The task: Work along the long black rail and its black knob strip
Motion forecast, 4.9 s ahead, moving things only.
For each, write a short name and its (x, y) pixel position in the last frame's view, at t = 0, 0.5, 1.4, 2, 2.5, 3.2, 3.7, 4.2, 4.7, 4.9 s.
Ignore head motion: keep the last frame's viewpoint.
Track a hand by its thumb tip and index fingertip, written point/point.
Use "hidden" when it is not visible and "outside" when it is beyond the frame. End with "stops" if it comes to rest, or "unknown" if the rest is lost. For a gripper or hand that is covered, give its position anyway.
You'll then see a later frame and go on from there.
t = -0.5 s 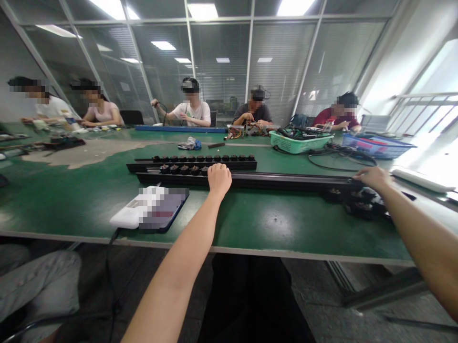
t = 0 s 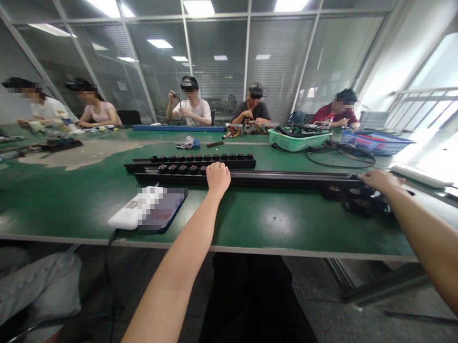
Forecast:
small black socket module: hidden hidden (214, 169) (216, 171) (217, 172) (218, 173) (220, 174) (221, 175) stops
left hand: (226, 168)/(227, 170) (225, 167)/(226, 168) (204, 165)/(205, 166) (206, 167)/(206, 167) (204, 167)/(206, 167) (204, 169)/(206, 166) stops

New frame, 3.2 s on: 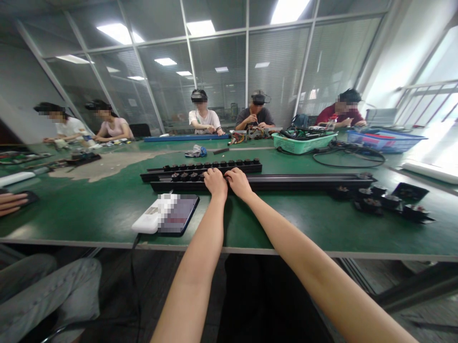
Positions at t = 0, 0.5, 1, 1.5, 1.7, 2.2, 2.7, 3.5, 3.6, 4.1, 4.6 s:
small black socket module: (229, 178) (231, 179) (232, 179) (234, 179) (235, 179) (237, 178) (240, 178) (243, 177) (243, 177) (245, 178) (250, 177)
right hand: (229, 177)/(223, 177) (231, 177)/(226, 177) (232, 178)/(227, 177) (233, 178)/(229, 178) (234, 178)/(230, 178) (238, 178)/(234, 179) (240, 177)/(237, 178) (244, 176)/(241, 175) (244, 176)/(241, 175) (241, 177)/(240, 175) (247, 176)/(245, 177)

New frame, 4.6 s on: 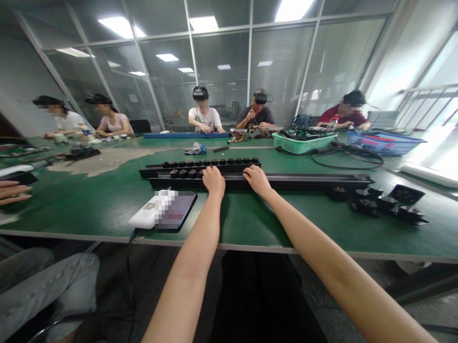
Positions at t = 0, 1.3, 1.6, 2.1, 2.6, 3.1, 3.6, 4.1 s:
small black socket module: (248, 175) (256, 174) (257, 174) (260, 174) (262, 172) (264, 171) stops
right hand: (245, 174)/(243, 175) (252, 174)/(251, 174) (254, 174)/(251, 174) (257, 173)/(254, 173) (259, 173)/(257, 173) (262, 174)/(259, 172) stops

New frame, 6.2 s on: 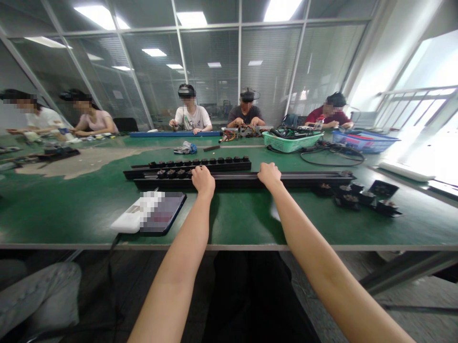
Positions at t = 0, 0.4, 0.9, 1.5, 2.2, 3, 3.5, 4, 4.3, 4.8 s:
small black socket module: (263, 173) (265, 174) (267, 173) (269, 173) (274, 172) (275, 171) (278, 170) stops
right hand: (264, 171)/(262, 170) (266, 171)/(262, 170) (269, 170)/(266, 169) (271, 170)/(267, 169) (270, 171)/(270, 171) (270, 172)/(270, 170) (271, 172)/(273, 171) stops

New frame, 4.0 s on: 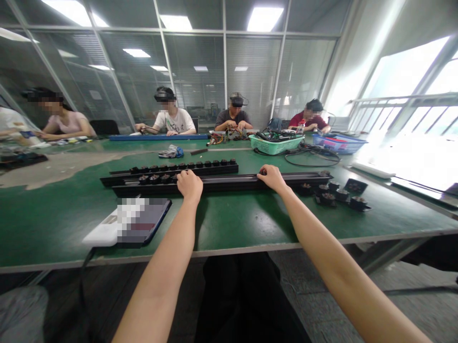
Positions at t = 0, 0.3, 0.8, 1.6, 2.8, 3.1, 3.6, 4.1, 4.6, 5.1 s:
small black socket module: (263, 173) (264, 173) (264, 173) (268, 173) (274, 174) (275, 174) (277, 174) (279, 175) (281, 175) (284, 175)
right hand: (259, 175)/(259, 175) (259, 175)/(259, 175) (258, 174)/(259, 175) (264, 174)/(263, 173) (269, 174)/(275, 173) (270, 174)/(276, 173) (272, 174)/(278, 173) (274, 174)/(280, 172) (277, 174)/(281, 172) (282, 173)/(285, 172)

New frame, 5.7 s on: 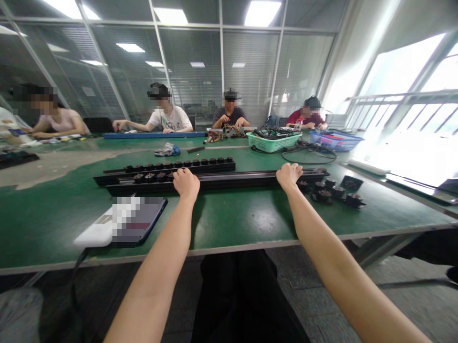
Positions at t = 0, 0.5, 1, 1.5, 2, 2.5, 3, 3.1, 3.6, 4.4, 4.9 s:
small black socket module: (283, 173) (287, 172) (288, 171) (294, 171) (297, 171) (300, 171) (302, 171) (303, 171) (305, 171) (307, 171) (310, 171)
right hand: (282, 170)/(285, 169) (282, 171)/(285, 168) (281, 171)/(285, 171) (287, 171)/(291, 170) (286, 171)/(294, 171) (289, 171)/(295, 171) (293, 171)/(299, 171) (293, 171)/(299, 171) (295, 171)/(300, 171) (299, 171)/(303, 171) (302, 170)/(307, 171)

